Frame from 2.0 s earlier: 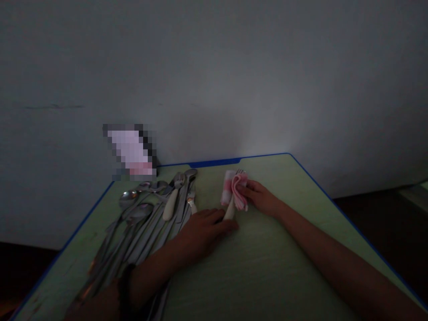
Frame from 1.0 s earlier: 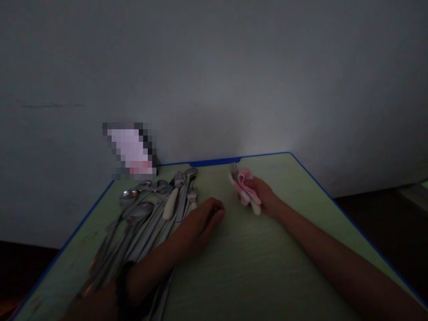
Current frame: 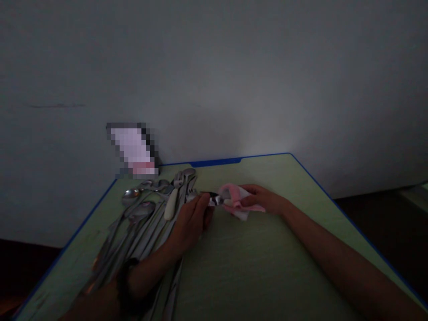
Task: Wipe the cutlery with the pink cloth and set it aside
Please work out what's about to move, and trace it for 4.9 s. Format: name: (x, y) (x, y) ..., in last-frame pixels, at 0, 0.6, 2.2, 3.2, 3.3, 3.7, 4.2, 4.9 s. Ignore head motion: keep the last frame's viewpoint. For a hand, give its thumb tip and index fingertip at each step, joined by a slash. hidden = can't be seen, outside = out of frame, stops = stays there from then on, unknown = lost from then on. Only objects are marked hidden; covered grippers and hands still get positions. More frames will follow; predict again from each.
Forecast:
pink and white cloth: (237, 201) (237, 208) (235, 211) (237, 218) (239, 212) (240, 207) (234, 209) (234, 197)
fork with cream handle: (225, 202) (227, 207) (224, 206) (225, 212) (226, 207) (222, 203) (216, 202) (200, 193)
left hand: (209, 196)/(210, 215) (217, 205)/(219, 199) (208, 204)/(211, 191) (219, 210)/(223, 223) (212, 203)/(214, 221) (203, 196)/(209, 210) (206, 193)/(205, 213) (214, 197)/(214, 193)
right hand: (240, 206)/(230, 200) (237, 210)/(231, 205) (231, 207)/(231, 213) (231, 220)/(231, 220) (233, 213)/(230, 213) (239, 211)/(229, 205) (230, 214)/(225, 212) (233, 195)/(228, 199)

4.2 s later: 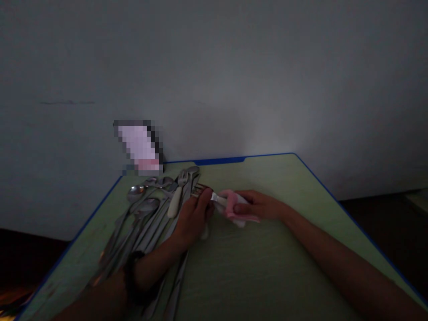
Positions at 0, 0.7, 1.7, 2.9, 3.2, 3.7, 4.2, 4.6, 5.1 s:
pink and white cloth: (237, 208) (238, 195) (241, 186) (241, 187) (240, 186) (249, 181) (245, 180) (245, 184) (248, 181)
fork with cream handle: (220, 200) (205, 191) (230, 203) (230, 203) (230, 203) (238, 201) (236, 193) (237, 201) (238, 204)
left hand: (210, 191)/(209, 210) (218, 195)/(218, 191) (226, 210)/(228, 210) (225, 209)/(226, 209) (227, 209)/(228, 209) (230, 221)/(227, 227) (229, 213)/(223, 224) (233, 221)/(224, 228) (234, 223)/(225, 230)
right hand: (234, 212)/(228, 210) (238, 193)/(231, 197) (241, 188)/(238, 190) (240, 191)/(235, 187) (238, 186)/(235, 191) (255, 169)/(241, 178) (256, 168)/(241, 171) (244, 184)/(238, 183) (247, 176)/(240, 183)

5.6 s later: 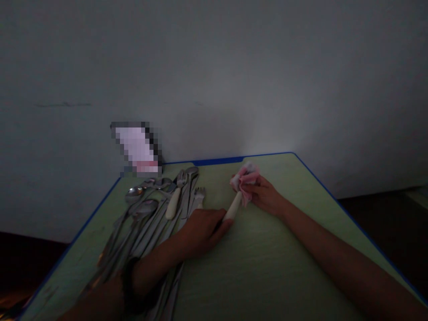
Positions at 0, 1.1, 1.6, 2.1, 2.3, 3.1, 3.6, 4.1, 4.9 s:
pink and white cloth: (245, 181) (239, 188) (242, 186) (258, 172) (258, 172) (248, 180) (242, 186) (247, 182) (251, 179)
fork with cream handle: (236, 202) (234, 198) (236, 199) (240, 200) (239, 197) (232, 190) (236, 200) (238, 198) (240, 195)
left hand: (232, 223)/(223, 231) (230, 219)/(224, 224) (230, 218)/(223, 224) (231, 222)/(222, 233) (229, 218)/(222, 229) (226, 211)/(221, 224) (231, 221)/(223, 228) (231, 223)/(223, 227) (227, 220)/(228, 217)
right hand: (242, 187)/(242, 178) (240, 183)/(231, 187) (242, 178)/(236, 182) (260, 165)/(253, 168) (265, 162)/(256, 165) (255, 171)/(248, 168) (243, 185)/(236, 187) (246, 179)/(241, 177) (249, 173)/(246, 172)

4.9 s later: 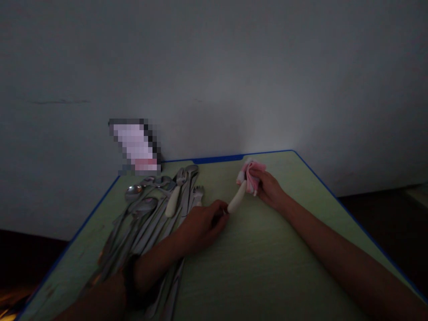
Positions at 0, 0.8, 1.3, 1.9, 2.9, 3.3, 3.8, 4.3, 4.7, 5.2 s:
pink and white cloth: (251, 177) (252, 176) (252, 175) (252, 175) (253, 174) (253, 174) (248, 176) (246, 166) (237, 129) (246, 147)
fork with cream handle: (240, 193) (240, 191) (239, 190) (240, 190) (240, 189) (241, 190) (238, 193) (235, 182) (223, 148) (211, 166)
left hand: (227, 217)/(228, 214) (226, 215)/(227, 213) (225, 211)/(225, 211) (224, 211)/(224, 211) (228, 213)/(226, 210) (227, 212)/(226, 213) (226, 213)/(225, 213) (228, 201)/(222, 202) (221, 167)/(216, 186) (197, 175)/(205, 174)
right hand: (249, 171)/(246, 169) (251, 170)/(248, 168) (252, 169)/(248, 167) (252, 169)/(249, 167) (253, 168)/(249, 166) (253, 168)/(248, 167) (248, 173)/(243, 172) (246, 157)/(239, 161) (238, 116)/(229, 130) (243, 150)/(234, 150)

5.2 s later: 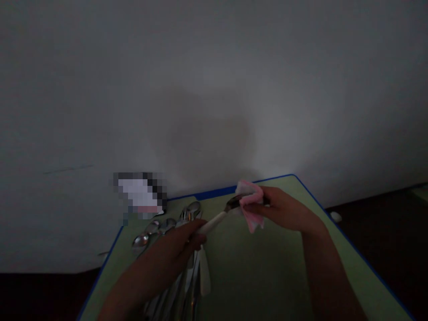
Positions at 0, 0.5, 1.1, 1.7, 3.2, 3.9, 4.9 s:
pink and white cloth: (250, 203) (242, 211) (247, 215) (272, 210) (251, 245) (245, 255) (243, 263)
fork with cream handle: (217, 219) (216, 222) (212, 238) (195, 230) (231, 273) (234, 243) (232, 249)
left hand: (205, 237)/(212, 227) (215, 230)/(214, 227) (215, 249)/(206, 260) (192, 246)/(197, 241) (227, 254)/(226, 250) (224, 245)/(218, 255) (224, 237)/(221, 255)
right hand: (247, 209)/(238, 205) (235, 213)/(228, 212) (241, 219)/(233, 214) (265, 208)/(261, 196) (255, 236)/(241, 237) (236, 259)/(238, 252) (238, 259)/(237, 261)

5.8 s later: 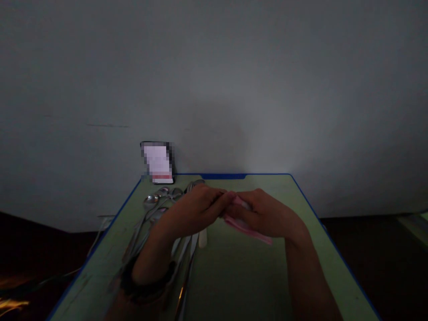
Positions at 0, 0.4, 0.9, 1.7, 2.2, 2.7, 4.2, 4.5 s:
pink and white cloth: (241, 218) (244, 212) (263, 216) (248, 209) (265, 206) (260, 214) (242, 219) (252, 215)
fork with cream handle: (230, 201) (230, 201) (233, 201) (237, 199) (234, 189) (235, 203) (227, 214) (234, 213)
left hand: (235, 197)/(223, 216) (227, 190)/(217, 211) (217, 186)/(205, 209) (227, 181)/(219, 204) (207, 185)/(209, 170) (208, 202)/(205, 199) (213, 211)/(210, 207) (218, 210)/(220, 208)
right hand: (227, 209)/(231, 217) (232, 212)/(238, 217) (247, 222)/(252, 218) (235, 209)/(242, 213) (256, 204)/(248, 205) (248, 216)/(243, 217) (229, 225)/(225, 218) (236, 223)/(237, 213)

